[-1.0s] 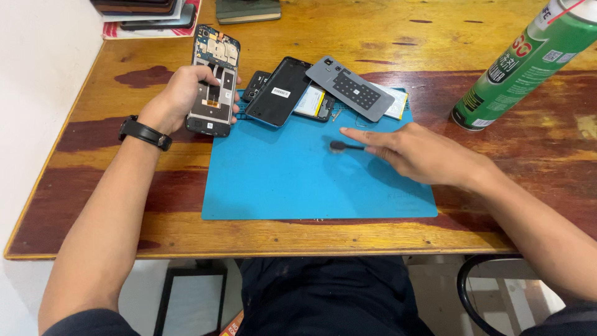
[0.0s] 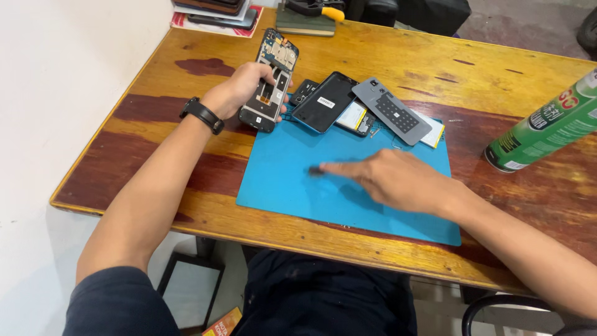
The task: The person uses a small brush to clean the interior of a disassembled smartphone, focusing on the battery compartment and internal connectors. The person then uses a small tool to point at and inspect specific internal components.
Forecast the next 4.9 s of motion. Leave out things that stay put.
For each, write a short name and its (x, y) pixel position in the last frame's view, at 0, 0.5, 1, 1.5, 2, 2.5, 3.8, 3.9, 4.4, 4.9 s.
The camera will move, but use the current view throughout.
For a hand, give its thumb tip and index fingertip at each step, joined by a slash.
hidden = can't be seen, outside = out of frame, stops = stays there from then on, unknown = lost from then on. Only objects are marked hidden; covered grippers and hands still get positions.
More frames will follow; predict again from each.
small black brush: (324, 171) (321, 160) (295, 169) (307, 188) (321, 197) (333, 179) (384, 199) (406, 171) (393, 196) (370, 186)
right hand: (364, 186)/(320, 169) (357, 174)/(313, 159) (335, 181)/(290, 168) (338, 195)/(295, 183) (352, 196)/(309, 187) (360, 182)/(317, 170) (403, 201)/(387, 201) (418, 178)/(423, 183) (406, 199)/(433, 202) (382, 188)/(387, 183)

